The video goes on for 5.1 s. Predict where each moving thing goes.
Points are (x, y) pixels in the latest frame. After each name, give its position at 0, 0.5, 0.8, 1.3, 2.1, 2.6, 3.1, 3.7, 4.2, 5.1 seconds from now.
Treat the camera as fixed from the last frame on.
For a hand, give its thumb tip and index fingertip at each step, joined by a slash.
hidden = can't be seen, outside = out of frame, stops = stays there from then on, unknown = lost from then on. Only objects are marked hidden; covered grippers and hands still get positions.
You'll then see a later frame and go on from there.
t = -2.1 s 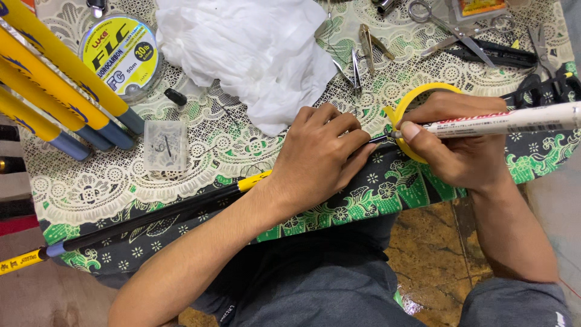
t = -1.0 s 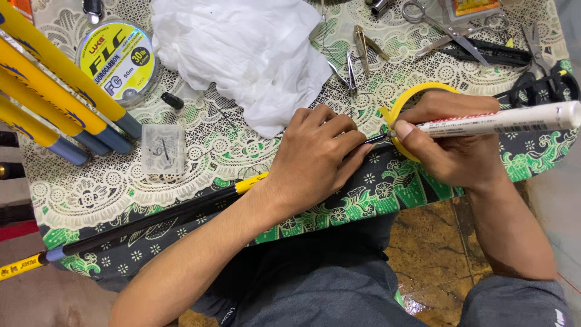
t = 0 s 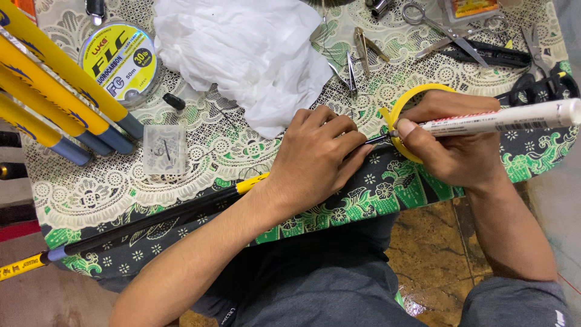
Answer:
white Snowman paint marker: (490, 122) (490, 120) (487, 120) (489, 120) (489, 119) (487, 122) (482, 125) (487, 124) (488, 119) (504, 30)
black and yellow telescopic fishing rod: (244, 185) (244, 185) (244, 186) (244, 185) (244, 186) (243, 186) (244, 186) (244, 186) (244, 185) (233, 162)
left hand: (374, 146)/(355, 147) (373, 147)/(356, 146) (374, 146)/(356, 146) (373, 146)/(357, 146) (373, 147)/(356, 146) (374, 147)/(358, 145) (374, 145)/(356, 145) (374, 145)/(356, 145) (376, 146)/(356, 145) (356, 109)/(340, 111)
right hand: (401, 118)/(403, 130) (401, 118)/(405, 132) (400, 121)/(406, 135) (399, 120)/(404, 135) (401, 115)/(406, 130) (399, 120)/(402, 135) (396, 124)/(399, 137) (400, 121)/(402, 133) (399, 121)/(404, 135) (428, 40)/(416, 48)

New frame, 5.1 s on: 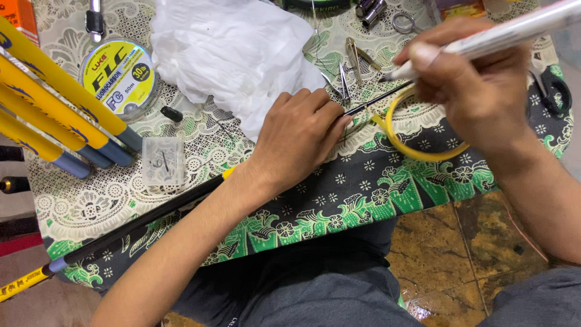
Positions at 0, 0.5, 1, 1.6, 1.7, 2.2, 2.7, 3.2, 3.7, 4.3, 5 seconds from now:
white Snowman paint marker: (486, 41) (500, 54) (529, 51) (431, 76) (422, 72) (452, 22) (425, 31) (428, 16) (432, 12) (431, 20) (439, 22)
black and yellow telescopic fishing rod: (229, 173) (221, 164) (223, 168) (219, 160) (220, 158) (220, 147) (223, 151) (222, 145) stops
left hand: (348, 118)/(333, 120) (343, 103)/(327, 104) (344, 111)/(329, 109) (338, 99)/(322, 98) (335, 97)/(320, 96) (332, 89)/(316, 95) (318, 89)/(321, 90) (335, 80)/(317, 81) (327, 73)/(321, 77) (328, 72)/(328, 70) (326, 73)/(329, 68)
right hand: (414, 52)/(403, 58) (434, 16)/(416, 6) (455, 34)/(451, 15) (398, 65)/(388, 47) (391, 65)/(380, 46) (402, 2)/outside (365, 20)/(345, 16) (355, 45)/(354, 55) (357, 43)/(351, 42) (361, 47)/(360, 52) (365, 44)/(363, 53)

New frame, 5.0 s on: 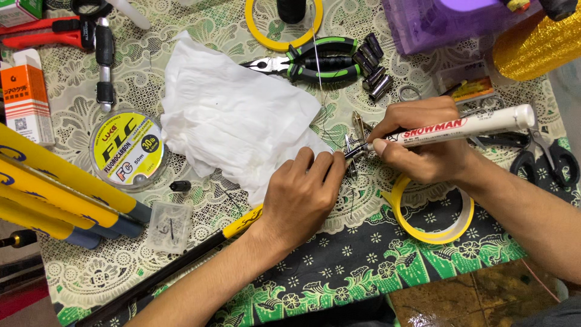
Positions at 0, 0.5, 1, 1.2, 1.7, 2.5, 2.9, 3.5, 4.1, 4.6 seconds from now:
left hand: (335, 160)/(337, 153) (333, 162)/(338, 154) (334, 166)/(336, 160) (333, 165)/(335, 158) (328, 163)/(332, 160) (321, 163)/(329, 162) (323, 165)/(328, 164) (323, 168)/(330, 162) (328, 166)/(332, 156) (329, 165)/(332, 158)

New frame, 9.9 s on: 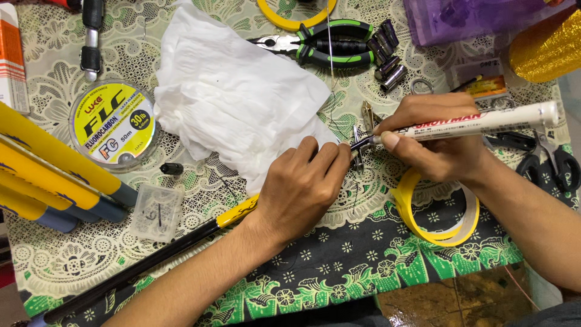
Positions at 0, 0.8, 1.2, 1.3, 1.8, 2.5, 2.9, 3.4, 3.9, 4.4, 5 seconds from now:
white Snowman paint marker: (468, 125) (511, 92) (462, 164) (450, 174) (486, 148) (512, 155) (456, 183) (431, 190) (420, 188) (422, 193) (432, 192)
black and yellow telescopic fishing rod: (225, 218) (226, 221) (226, 225) (226, 227) (230, 231) (232, 238) (228, 240) (235, 230) (234, 230) (232, 231) (232, 237)
left hand: (335, 152)/(339, 150) (339, 154)/(346, 145) (338, 159)/(342, 160) (342, 164)/(346, 156) (344, 170)/(343, 181) (367, 185)/(351, 192) (343, 183)/(349, 185) (346, 179)/(350, 184) (340, 175)/(344, 184) (336, 184)/(353, 175) (332, 185)/(353, 182)
right hand: (384, 134)/(376, 135) (462, 47)/(454, 35) (411, 154)/(390, 119) (395, 171)/(375, 133) (445, 132)/(446, 106) (473, 143)/(480, 115) (419, 172)/(418, 149) (395, 182)/(391, 157) (380, 181)/(378, 160) (379, 183)/(376, 163) (392, 196)/(390, 165)

